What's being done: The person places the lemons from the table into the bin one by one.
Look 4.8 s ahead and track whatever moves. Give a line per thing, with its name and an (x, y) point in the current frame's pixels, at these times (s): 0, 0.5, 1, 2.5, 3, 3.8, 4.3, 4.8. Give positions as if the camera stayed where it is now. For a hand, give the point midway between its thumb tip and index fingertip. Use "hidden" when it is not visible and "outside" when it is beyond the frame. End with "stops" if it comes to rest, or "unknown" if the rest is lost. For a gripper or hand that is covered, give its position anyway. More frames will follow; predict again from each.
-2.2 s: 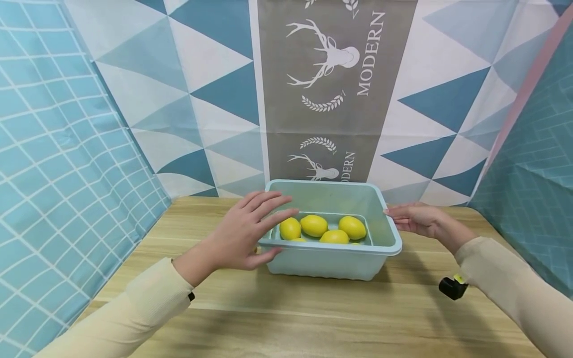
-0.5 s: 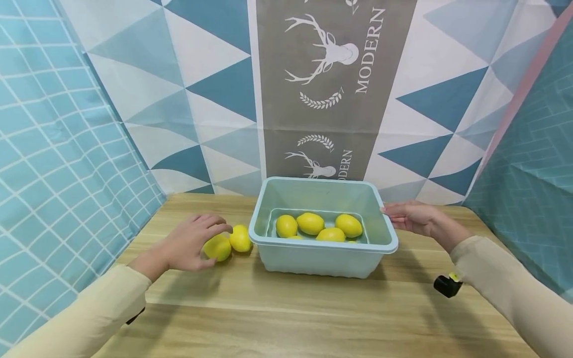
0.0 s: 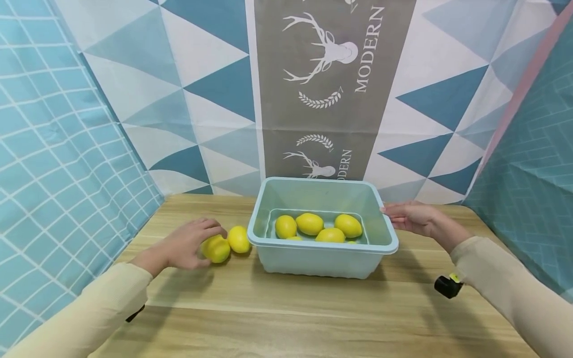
yellow lemon: (216, 249) (216, 249) (218, 249) (213, 273) (216, 277) (218, 279) (220, 274) (218, 272)
left hand: (212, 250) (212, 253) (214, 255) (216, 279) (217, 282) (218, 284) (219, 278) (219, 276)

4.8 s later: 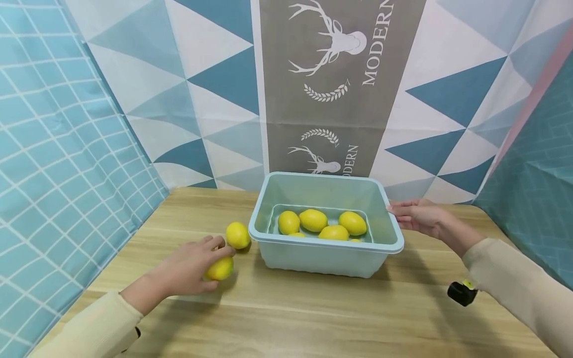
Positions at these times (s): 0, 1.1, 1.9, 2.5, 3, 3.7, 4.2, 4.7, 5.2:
yellow lemon: (218, 266) (217, 238) (228, 220) (239, 213) (252, 208) (281, 192) (294, 184) (305, 187) (321, 194)
left hand: (220, 271) (219, 241) (229, 223) (239, 215) (253, 208) (276, 194) (290, 184) (304, 190) (318, 195)

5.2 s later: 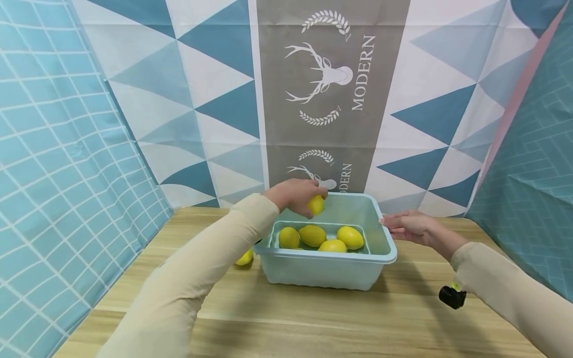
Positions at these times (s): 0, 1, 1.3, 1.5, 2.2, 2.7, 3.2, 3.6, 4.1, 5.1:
yellow lemon: (314, 204) (308, 249) stops
left hand: (314, 208) (320, 213) (318, 209) (315, 207) (288, 204) (269, 206) (247, 216) (239, 228) (242, 240) (240, 254)

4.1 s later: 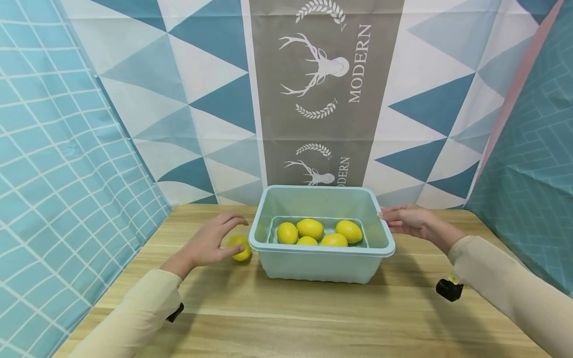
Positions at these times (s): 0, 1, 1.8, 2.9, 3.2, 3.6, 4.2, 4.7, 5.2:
yellow lemon: (239, 248) (240, 249) (240, 250) (242, 251) (238, 250) (236, 249) (233, 243) (231, 239) (230, 238)
left hand: (239, 237) (238, 250) (239, 252) (240, 255) (236, 254) (234, 253) (233, 248) (229, 244) (228, 244)

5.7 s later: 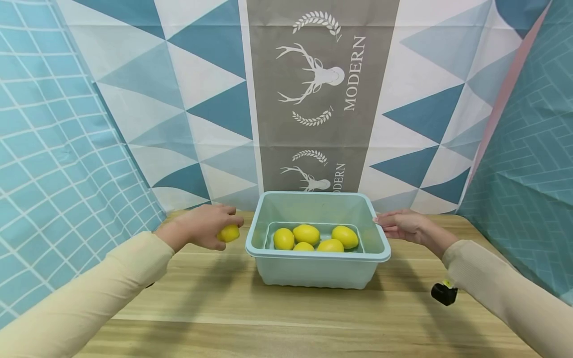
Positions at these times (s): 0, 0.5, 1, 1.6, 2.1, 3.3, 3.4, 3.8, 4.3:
yellow lemon: (227, 232) (233, 221) (242, 214) (256, 208) (264, 199) (294, 193) (298, 192) (307, 193) (322, 198)
left hand: (223, 238) (230, 228) (241, 220) (254, 212) (262, 205) (294, 198) (297, 198) (307, 199) (322, 204)

